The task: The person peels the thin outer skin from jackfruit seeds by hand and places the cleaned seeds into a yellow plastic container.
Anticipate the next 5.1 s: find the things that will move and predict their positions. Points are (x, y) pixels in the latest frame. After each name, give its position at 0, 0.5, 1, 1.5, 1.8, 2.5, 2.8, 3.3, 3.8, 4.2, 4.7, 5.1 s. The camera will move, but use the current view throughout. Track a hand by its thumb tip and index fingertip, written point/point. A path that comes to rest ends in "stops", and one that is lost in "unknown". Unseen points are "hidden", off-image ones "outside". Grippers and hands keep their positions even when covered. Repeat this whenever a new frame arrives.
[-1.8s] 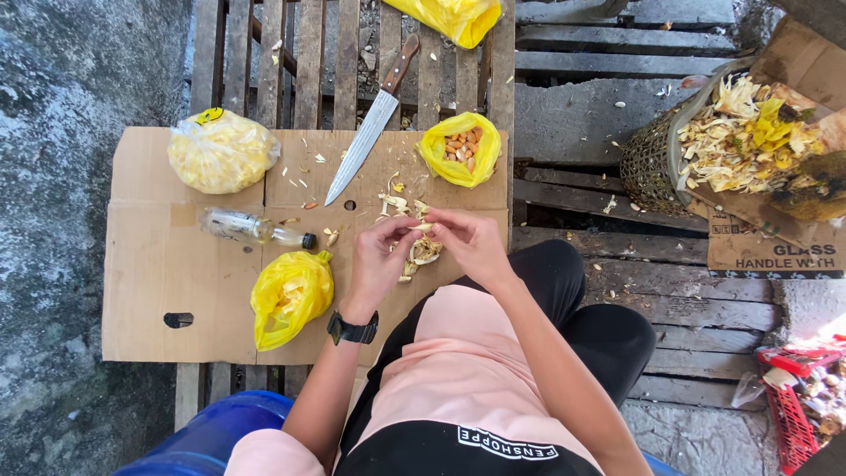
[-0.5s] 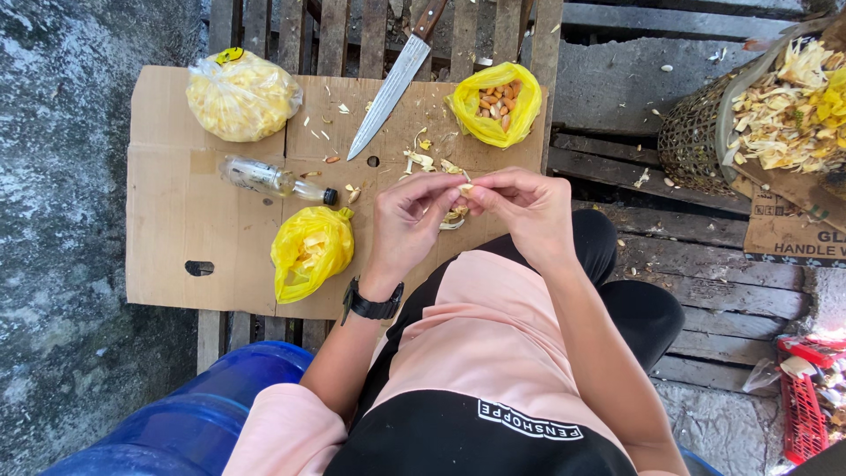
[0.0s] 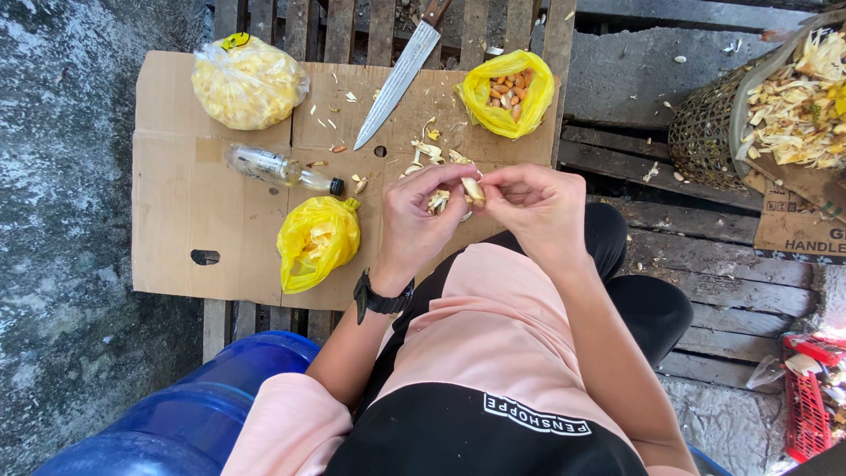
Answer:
jackfruit seed: (472, 189) (468, 179) (472, 180) (471, 191) (474, 190) (482, 186) (437, 158) (442, 164) (457, 173) (527, 99) hidden hidden
jackfruit seed: hidden hidden hidden hidden hidden hidden hidden hidden hidden hidden (438, 172) (460, 161)
left hand: (462, 188)/(471, 170) (463, 186)/(465, 156) (481, 195)/(478, 154) (473, 205)/(450, 121) (482, 212)/(453, 131) (481, 201)/(485, 174) (435, 164)/(448, 154) (436, 175)/(442, 164) (452, 181)/(455, 182) (422, 159)/(405, 168) (436, 179)/(437, 165) (447, 164)/(453, 147)
right hand: (486, 189)/(483, 179) (483, 191)/(481, 178) (491, 183)/(487, 171) (468, 209)/(482, 164) (482, 200)/(482, 178) (501, 190)/(504, 169) (496, 201)/(495, 186) (467, 190)/(463, 177) (460, 180)/(456, 168) (521, 111)/(535, 94) (444, 178)/(441, 167) (477, 169)/(464, 153)

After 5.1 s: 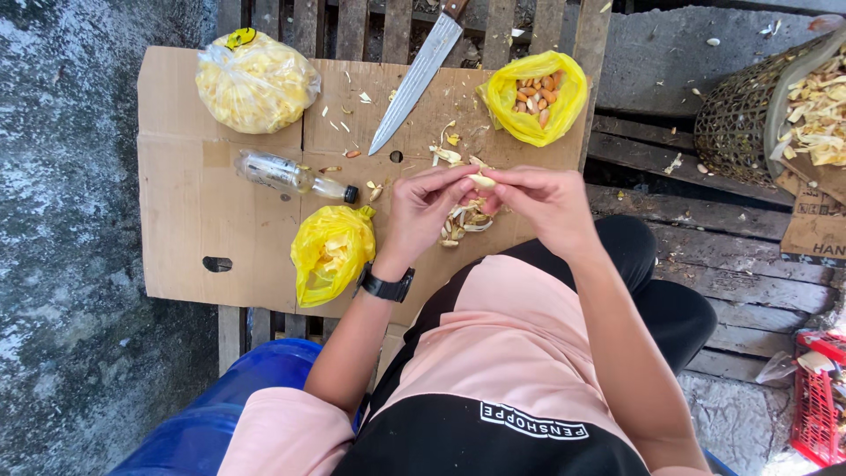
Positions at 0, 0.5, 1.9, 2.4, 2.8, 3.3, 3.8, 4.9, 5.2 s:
jackfruit seed: (481, 181) (527, 221) (533, 245) (521, 223) (533, 202) (551, 96) hidden hidden hidden
jackfruit seed: (375, 193) (375, 193) (375, 193) (375, 193) (375, 193) (375, 193) hidden (538, 239) (541, 252)
left hand: (468, 184)/(474, 166) (504, 227)/(522, 206) (513, 238)/(520, 220) (502, 218)/(504, 203) (476, 193)/(472, 181) (461, 207)/(448, 205) (395, 197)/(392, 185) (512, 229)/(510, 217) (512, 235)/(513, 222)
right hand: (499, 191)/(486, 173) (527, 228)/(526, 212) (541, 233)/(536, 221) (521, 244)/(530, 214) (543, 203)/(541, 188) (554, 97)/(555, 94) (449, 179)/(454, 179) (535, 233)/(538, 218) (537, 237)/(539, 222)

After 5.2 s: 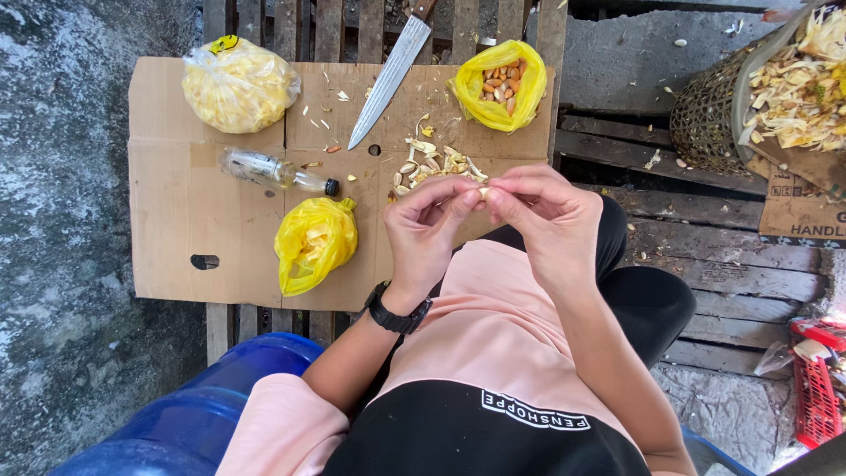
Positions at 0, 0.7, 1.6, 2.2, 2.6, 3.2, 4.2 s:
jackfruit seed: (484, 193) (488, 198) (511, 145) hidden hidden hidden hidden
jackfruit seed: hidden hidden hidden hidden (409, 190) (442, 159) (497, 168)
left hand: (473, 199)/(474, 187) (471, 202)/(467, 187) (436, 179)/(438, 176) (408, 183)/(395, 195) (418, 188)/(410, 181) (435, 166)/(437, 157) (482, 179)/(485, 157)
right hand: (495, 199)/(496, 184) (498, 213)/(500, 183) (520, 153)/(518, 137) (498, 114)/(489, 104) (444, 169)/(448, 160) (446, 174)/(446, 162) (514, 174)/(504, 156)

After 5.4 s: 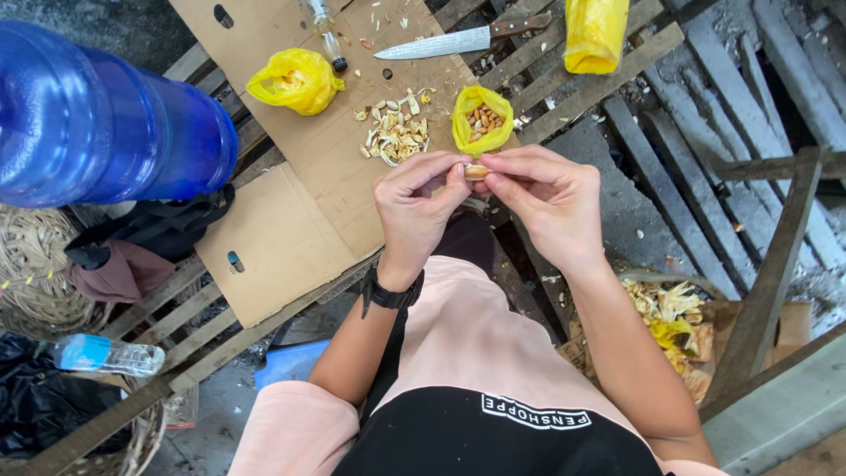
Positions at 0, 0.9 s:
jackfruit seed: (476, 172) (386, 87)
left hand: (461, 169)/(462, 155) (374, 96)/(369, 78)
right hand: (491, 180)/(485, 159) (393, 101)/(387, 75)

